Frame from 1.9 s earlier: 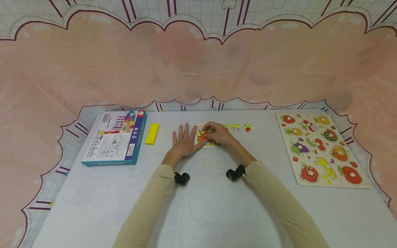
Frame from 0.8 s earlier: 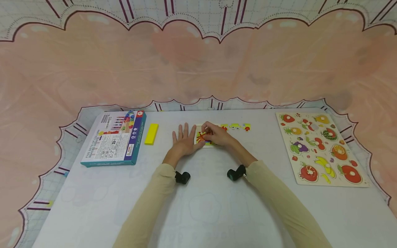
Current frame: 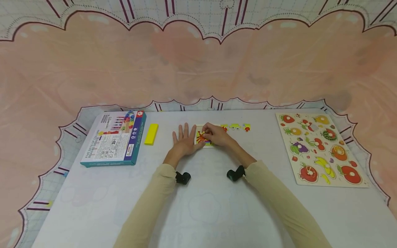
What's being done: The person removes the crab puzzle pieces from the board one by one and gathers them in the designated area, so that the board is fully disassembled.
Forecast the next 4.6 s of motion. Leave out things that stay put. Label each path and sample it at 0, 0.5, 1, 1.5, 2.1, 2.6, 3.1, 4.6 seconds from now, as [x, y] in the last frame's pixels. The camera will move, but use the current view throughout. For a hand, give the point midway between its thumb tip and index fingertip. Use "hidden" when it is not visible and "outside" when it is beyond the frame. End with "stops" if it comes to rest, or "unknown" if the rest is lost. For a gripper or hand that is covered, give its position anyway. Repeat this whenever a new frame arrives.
yellow and orange crab puzzle piece: [201, 134] [201, 134] [208, 125] [229, 130] [228, 135] [228, 136] hidden hidden
right hand: [199, 134] [197, 132] [203, 125] [223, 130] [221, 135] [222, 135] [208, 132] [202, 133]

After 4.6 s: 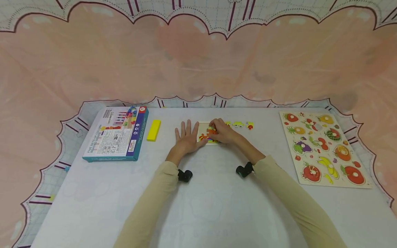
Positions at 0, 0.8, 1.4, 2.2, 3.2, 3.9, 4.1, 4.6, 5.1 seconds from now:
orange crab body puzzle piece: [212, 132] [211, 130] [215, 128] [239, 123] [241, 132] [241, 133] [241, 133] [241, 134] hidden
right hand: [205, 131] [204, 131] [206, 129] [232, 122] [234, 132] [234, 134] [234, 133] [234, 134] [227, 132]

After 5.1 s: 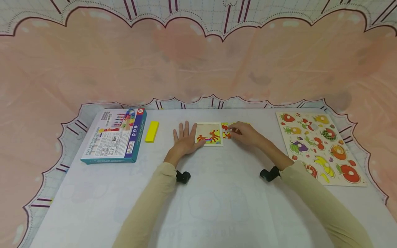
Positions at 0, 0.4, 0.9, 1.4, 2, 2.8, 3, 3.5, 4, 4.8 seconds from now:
right hand: [224, 133] [210, 132] [209, 133] [209, 133] [210, 133] [209, 133] [209, 133] [209, 133] [209, 136] [209, 131]

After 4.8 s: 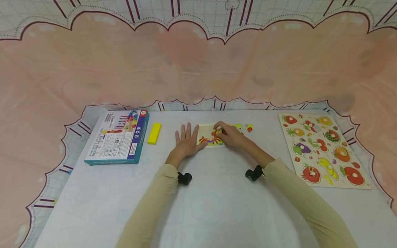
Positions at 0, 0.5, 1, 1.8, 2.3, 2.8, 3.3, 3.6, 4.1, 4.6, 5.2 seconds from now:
yellow and orange crab puzzle piece: [218, 132] [240, 128] [251, 134] stops
right hand: [211, 132] [233, 129] [245, 135] [221, 132] [200, 137] stops

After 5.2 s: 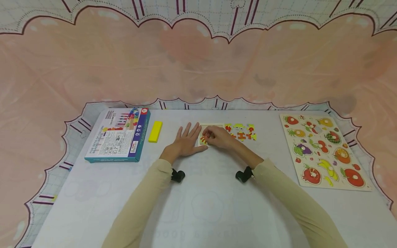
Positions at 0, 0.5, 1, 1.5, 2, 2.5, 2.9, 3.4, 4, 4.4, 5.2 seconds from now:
crab legs corner puzzle piece: [204, 139] [204, 140] [206, 139] [243, 134] [248, 140] [239, 145] [232, 146] stops
right hand: [200, 137] [200, 138] [202, 137] [237, 132] [244, 139] [235, 142] [227, 145] [227, 145] [226, 142] [213, 137] [210, 141]

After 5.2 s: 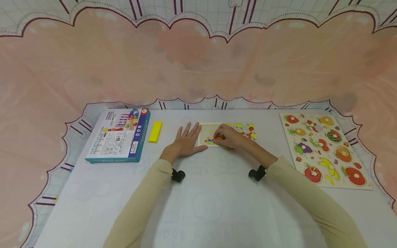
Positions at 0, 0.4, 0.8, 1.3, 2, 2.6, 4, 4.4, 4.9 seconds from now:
purple striped crab puzzle piece: [212, 140] [212, 140] [211, 140] [211, 140] [211, 140] [211, 139] [212, 139] [226, 141] [242, 144]
right hand: [210, 141] [210, 140] [210, 140] [211, 139] [211, 140] [210, 140] [211, 138] [225, 140] [240, 142]

